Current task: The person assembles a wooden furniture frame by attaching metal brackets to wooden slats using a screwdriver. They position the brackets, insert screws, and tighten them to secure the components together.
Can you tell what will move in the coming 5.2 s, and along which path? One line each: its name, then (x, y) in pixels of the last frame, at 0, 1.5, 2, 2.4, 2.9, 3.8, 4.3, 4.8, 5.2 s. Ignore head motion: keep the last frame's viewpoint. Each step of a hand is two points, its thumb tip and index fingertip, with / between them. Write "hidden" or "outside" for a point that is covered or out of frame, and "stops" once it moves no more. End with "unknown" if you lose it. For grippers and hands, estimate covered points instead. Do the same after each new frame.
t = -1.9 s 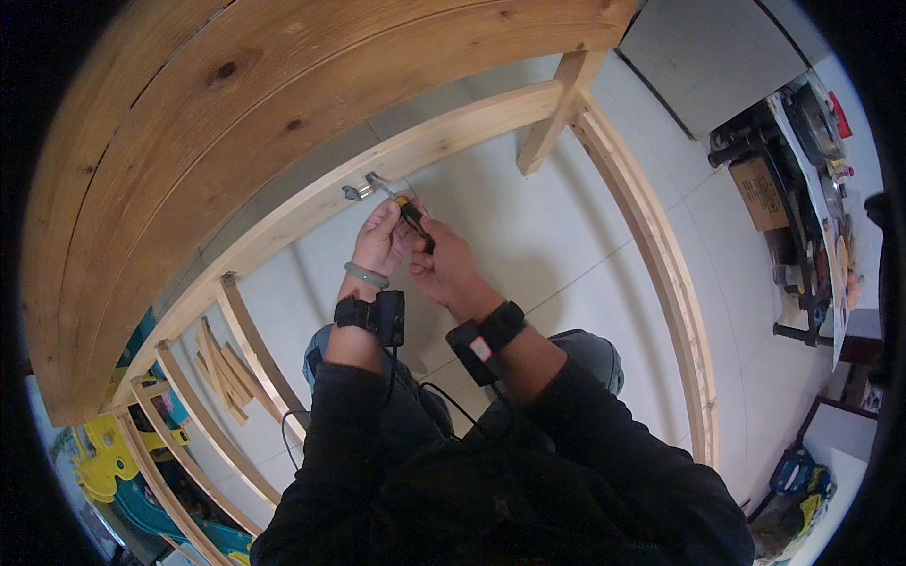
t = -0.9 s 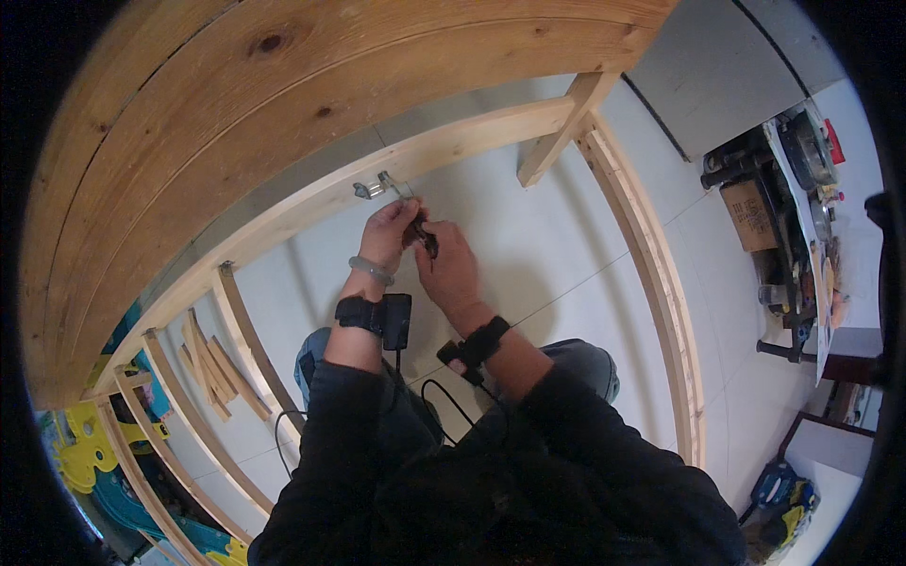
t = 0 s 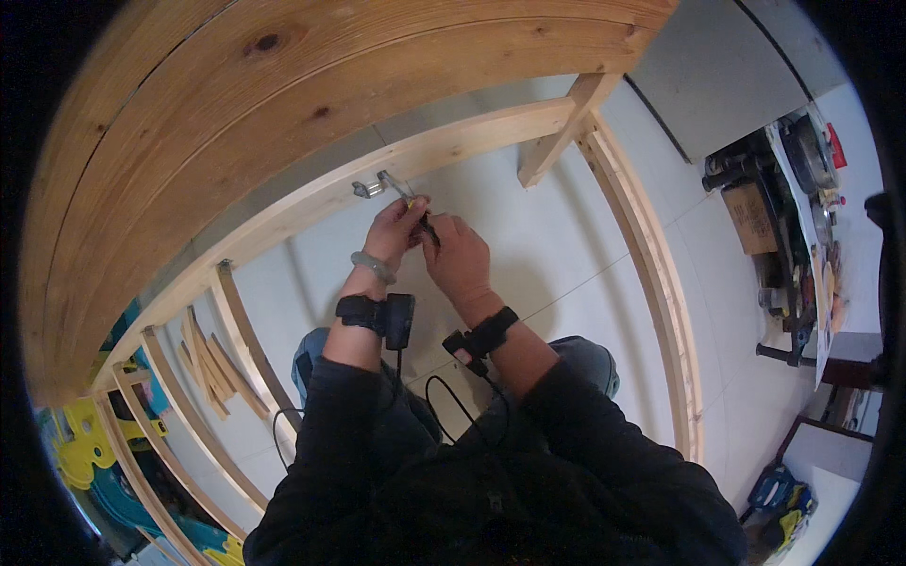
yellow and black screwdriver: (418, 212) (433, 208) (444, 235) (490, 250) (448, 202) (390, 226) (409, 222) (421, 215) (426, 213)
small metal screw: hidden (385, 176) (401, 216) hidden hidden hidden hidden hidden hidden
left hand: (420, 203)/(424, 195) (384, 177)/(394, 181) (389, 213)/(399, 216) (442, 331)/(439, 329) (414, 276)/(418, 274) (370, 194)/(370, 198) (371, 189)/(367, 195) (365, 184)/(362, 195) (367, 188)/(362, 201)
right hand: (423, 230)/(438, 222) (463, 230)/(454, 209) (467, 240)/(474, 235) (501, 246)/(514, 248) (486, 228)/(467, 217) (392, 241)/(380, 254) (407, 240)/(398, 251) (417, 233)/(407, 244) (423, 233)/(414, 244)

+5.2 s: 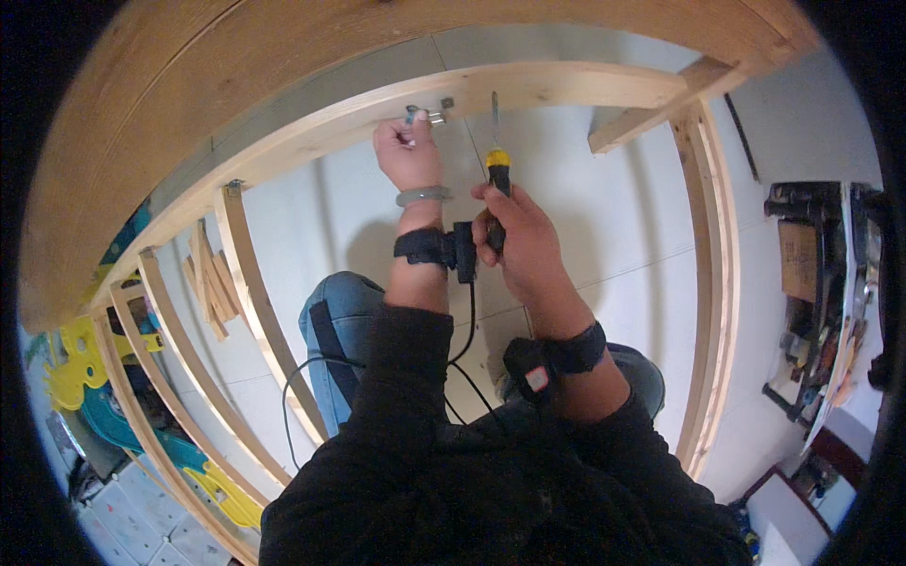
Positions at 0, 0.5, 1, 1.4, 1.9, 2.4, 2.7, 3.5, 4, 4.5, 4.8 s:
yellow and black screwdriver: (498, 163) (443, 193) (423, 192) (418, 182) (395, 219) (408, 194) (419, 185) (406, 192) (440, 189) (445, 207) (434, 208)
small metal screw: hidden hidden hidden hidden hidden hidden hidden hidden (435, 114) (416, 150) (388, 158)
left hand: (423, 114)/(413, 129) (412, 143)/(420, 163) (418, 168)/(427, 155) (411, 159)/(420, 149) (397, 159)/(410, 154) (410, 156)/(421, 150) (427, 156)/(435, 153) (403, 160)/(420, 160) (436, 150)/(452, 150) (418, 149)/(434, 162) (396, 158)/(399, 171)
right hand: (491, 186)/(473, 197) (458, 207)/(433, 224) (426, 202)/(409, 218) (423, 191)/(411, 205) (427, 172)/(453, 144) (426, 107)/(446, 73) (435, 110)/(445, 71) (431, 110)/(435, 74) (434, 238)/(443, 224) (445, 233)/(452, 232) (435, 237)/(442, 230)

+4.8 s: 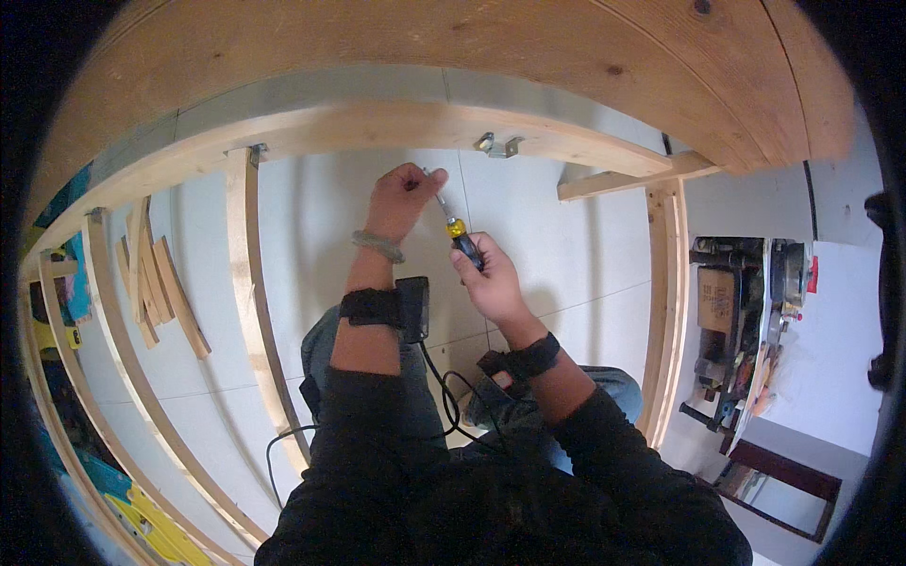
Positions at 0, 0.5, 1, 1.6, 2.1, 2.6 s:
yellow and black screwdriver: (457, 231) (521, 160) (523, 157) (519, 152) (518, 156) (522, 164)
small metal screw: (425, 171) (431, 183) (437, 195) hidden hidden (488, 165)
left hand: (438, 174)/(431, 187) (453, 185)/(447, 187) (445, 196)/(442, 192) (486, 153)/(474, 151) (487, 152)/(472, 155) (494, 168)/(485, 172)
right hand: (455, 258)/(460, 253) (502, 155)/(510, 168) (506, 147)/(501, 160) (505, 144)/(510, 154) (500, 147)/(495, 154) (504, 153)/(500, 161)

